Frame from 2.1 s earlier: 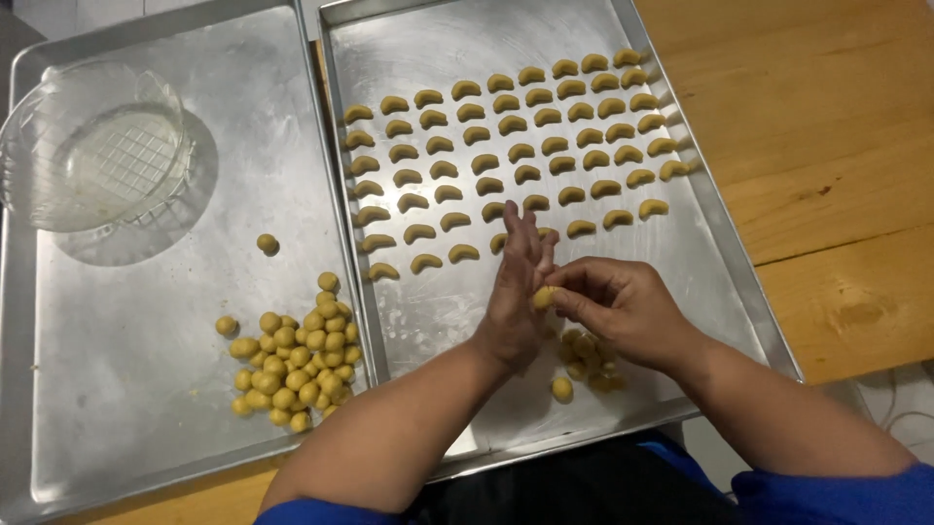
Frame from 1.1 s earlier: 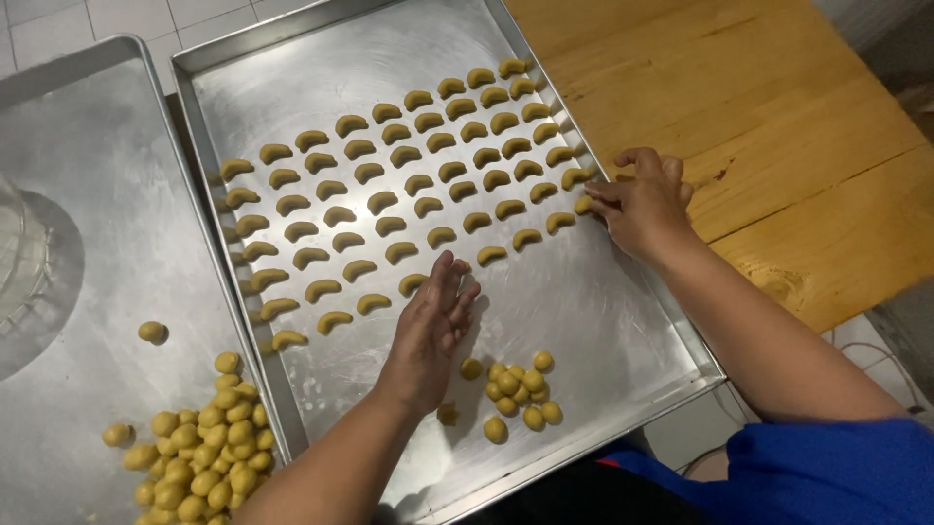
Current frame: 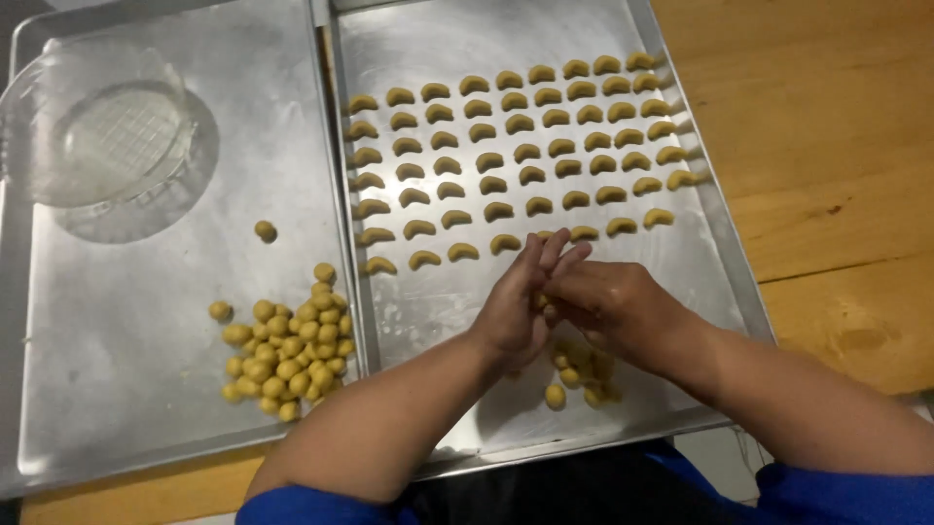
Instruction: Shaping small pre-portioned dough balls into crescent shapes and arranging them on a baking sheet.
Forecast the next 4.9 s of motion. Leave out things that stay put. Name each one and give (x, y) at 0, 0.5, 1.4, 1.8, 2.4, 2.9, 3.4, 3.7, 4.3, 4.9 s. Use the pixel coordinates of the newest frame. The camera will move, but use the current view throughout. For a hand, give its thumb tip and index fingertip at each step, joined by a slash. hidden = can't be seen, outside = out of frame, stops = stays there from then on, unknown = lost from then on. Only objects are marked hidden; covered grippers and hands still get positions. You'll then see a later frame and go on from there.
yellow dough piece: (541, 300) (538, 300) hidden hidden hidden (531, 318) (529, 310) (528, 306) (539, 308) (561, 287)
left hand: (532, 235)/(564, 229) (483, 226)/(562, 238) (478, 261)/(574, 225) (468, 240)/(569, 222) (473, 267)/(560, 218) (470, 237)/(539, 194) (465, 242)/(549, 197) (445, 231)/(558, 207) (500, 234)/(534, 201) (509, 243)/(516, 216)
right hand: (556, 301)/(542, 294) (555, 262)/(532, 210) (495, 403)/(530, 239) (495, 409)/(531, 237) (537, 318)/(592, 178) (517, 360)/(565, 205) (514, 399)/(538, 235) (562, 330)/(552, 198) (542, 313)/(535, 287) (567, 278)/(566, 263)

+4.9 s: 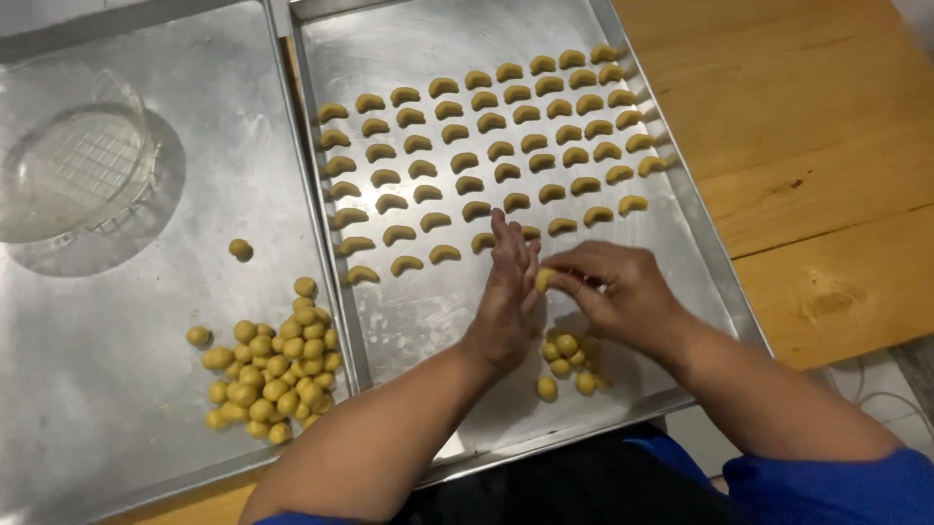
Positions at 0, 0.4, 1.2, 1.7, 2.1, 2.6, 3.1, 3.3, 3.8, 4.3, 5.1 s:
yellow dough piece: (544, 279) (658, 196) (658, 196) (658, 200) (582, 286) (577, 280) (583, 265) (581, 270) (677, 188) (652, 196) (651, 196)
left hand: (489, 240)/(494, 212) (505, 232)/(505, 216) (507, 234)/(508, 208) (536, 248)/(524, 217) (572, 259)/(572, 249) (576, 273)/(581, 263) (578, 279)/(575, 262) (584, 281)/(576, 255) (582, 292)/(562, 247) (575, 286)/(560, 248) (573, 283)/(554, 244)
right hand: (550, 270)/(547, 255) (666, 193)/(670, 177) (666, 209)/(666, 193) (666, 207)/(666, 196) (588, 291)/(570, 265) (586, 290)/(576, 279) (582, 286)/(576, 254) (588, 281)/(578, 262) (685, 193)/(687, 179) (661, 199)/(661, 185) (644, 216)/(646, 191)

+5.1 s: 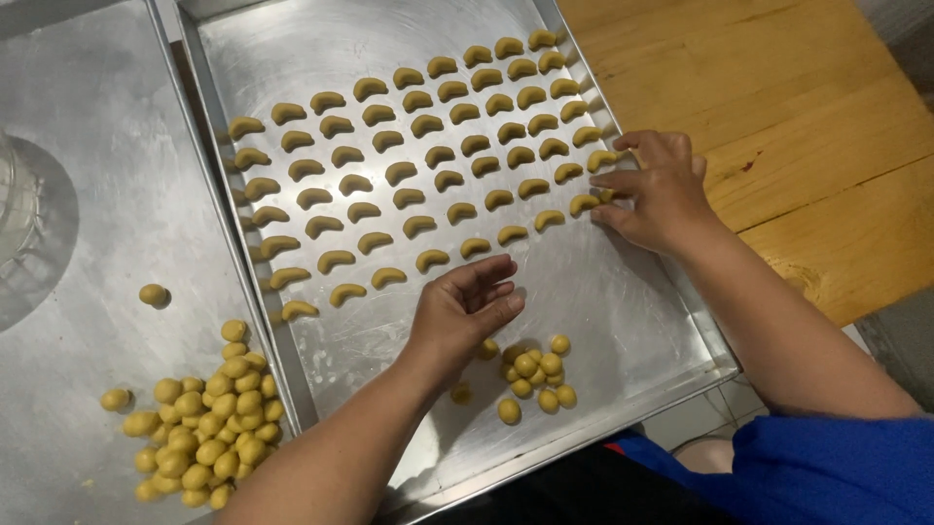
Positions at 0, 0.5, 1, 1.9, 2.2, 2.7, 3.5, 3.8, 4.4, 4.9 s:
yellow dough piece: (560, 344) (560, 344) (557, 317) hidden hidden hidden (461, 340) (458, 344) (451, 352) (444, 360)
left hand: (526, 305)/(505, 259) (519, 295)/(498, 251) (482, 261)/(501, 244) (413, 457)/(422, 269) (374, 278)/(479, 223) (388, 275)/(454, 228) (376, 299)/(466, 229) (407, 372)/(466, 223) (362, 297)/(441, 224) (366, 289)/(466, 219)
right hand: (599, 216)/(599, 189) (589, 222)/(590, 192) (553, 330)/(544, 303) (435, 367)/(455, 237) (451, 325)/(488, 177) (446, 398)/(457, 229) (432, 335)/(483, 208) (471, 331)/(513, 163) (437, 468)/(428, 283) (446, 407)/(451, 238)

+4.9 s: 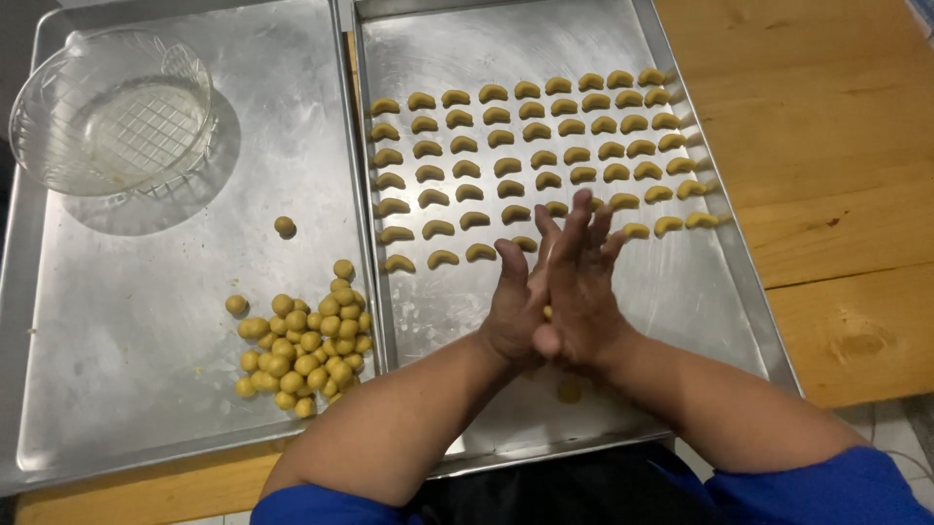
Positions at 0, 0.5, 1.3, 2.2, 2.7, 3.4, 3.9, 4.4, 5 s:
yellow dough piece: (547, 312) (546, 281) (561, 282) (570, 272) (572, 273) hidden hidden hidden hidden
yellow dough piece: (560, 334) (560, 334) (560, 334) (560, 334) (560, 334) (543, 299) (547, 296) (550, 295) (543, 287)
left hand: (493, 238)/(588, 198) (458, 222)/(537, 192) (533, 234)/(527, 202) (495, 206)/(495, 191) (496, 207)/(501, 188) (526, 218)/(577, 214) (514, 243)/(589, 206) (502, 212)/(584, 217) (522, 217)/(567, 226)
right hand: (541, 353)/(572, 211) (547, 316)/(563, 256) (559, 282)/(552, 268) (576, 272)/(573, 257) (586, 283)/(590, 265) (537, 314)/(539, 283) (551, 296)/(588, 171) (554, 293)/(560, 240) (535, 292)/(526, 286)

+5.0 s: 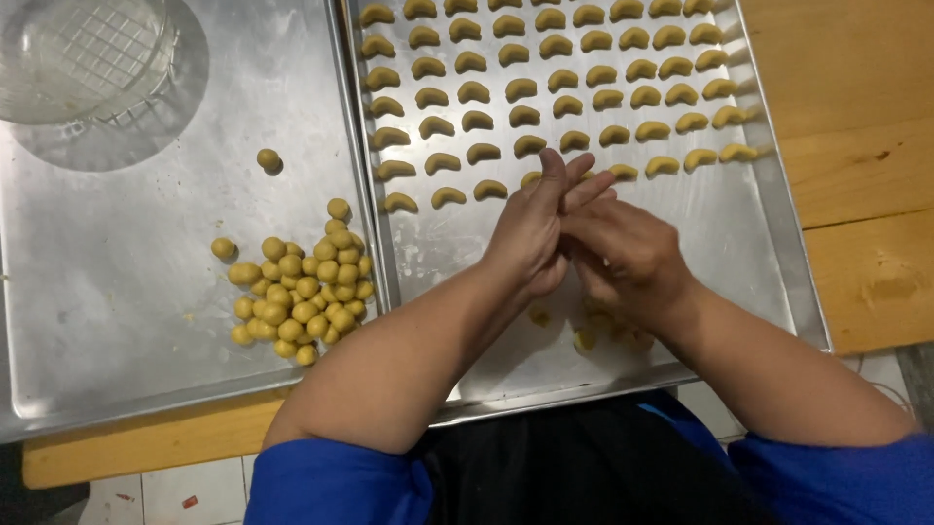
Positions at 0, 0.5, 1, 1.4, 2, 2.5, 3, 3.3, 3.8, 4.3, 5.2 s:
yellow dough piece: (559, 227) (553, 219) hidden hidden hidden hidden hidden hidden hidden (571, 259) (565, 219)
left hand: (541, 146)/(588, 158) (519, 123)/(608, 135) (510, 155)/(627, 146) (523, 190)/(620, 155) (502, 184)/(617, 131) (507, 163)/(620, 132) (539, 185)/(633, 142) (516, 170)/(628, 115) (508, 192)/(603, 139) (571, 209)/(620, 113) (498, 148)/(535, 108)
right hand: (553, 233)/(544, 226) (547, 325)/(544, 324) (554, 298)/(553, 134) (511, 251)/(585, 134) (548, 328)/(591, 159) (585, 252)/(654, 92) (568, 278)/(664, 100) (560, 267)/(641, 105) (577, 265)/(661, 94) (551, 302)/(616, 126) (563, 225)/(558, 196)

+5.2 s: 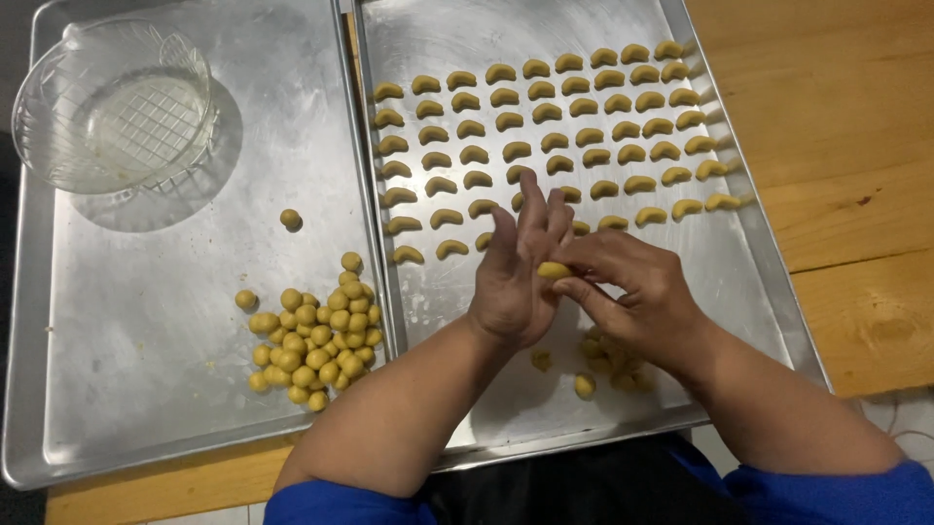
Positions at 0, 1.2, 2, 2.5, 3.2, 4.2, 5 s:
yellow dough piece: (553, 270) (534, 268) (540, 269) hidden hidden hidden hidden
yellow dough piece: hidden hidden (595, 333) (610, 310) (547, 272) (532, 258) hidden
left hand: (488, 210)/(525, 171) (474, 193)/(464, 157) (489, 186)/(505, 154) (514, 199)/(565, 180) (504, 197)/(575, 194) (478, 180)/(570, 175) (513, 386)/(542, 210)
right hand: (550, 275)/(545, 250) (536, 272)/(537, 256) (598, 345)/(600, 322) (607, 321)/(603, 297) (557, 273)/(544, 261) (545, 373)/(556, 357) (533, 340)/(558, 189)

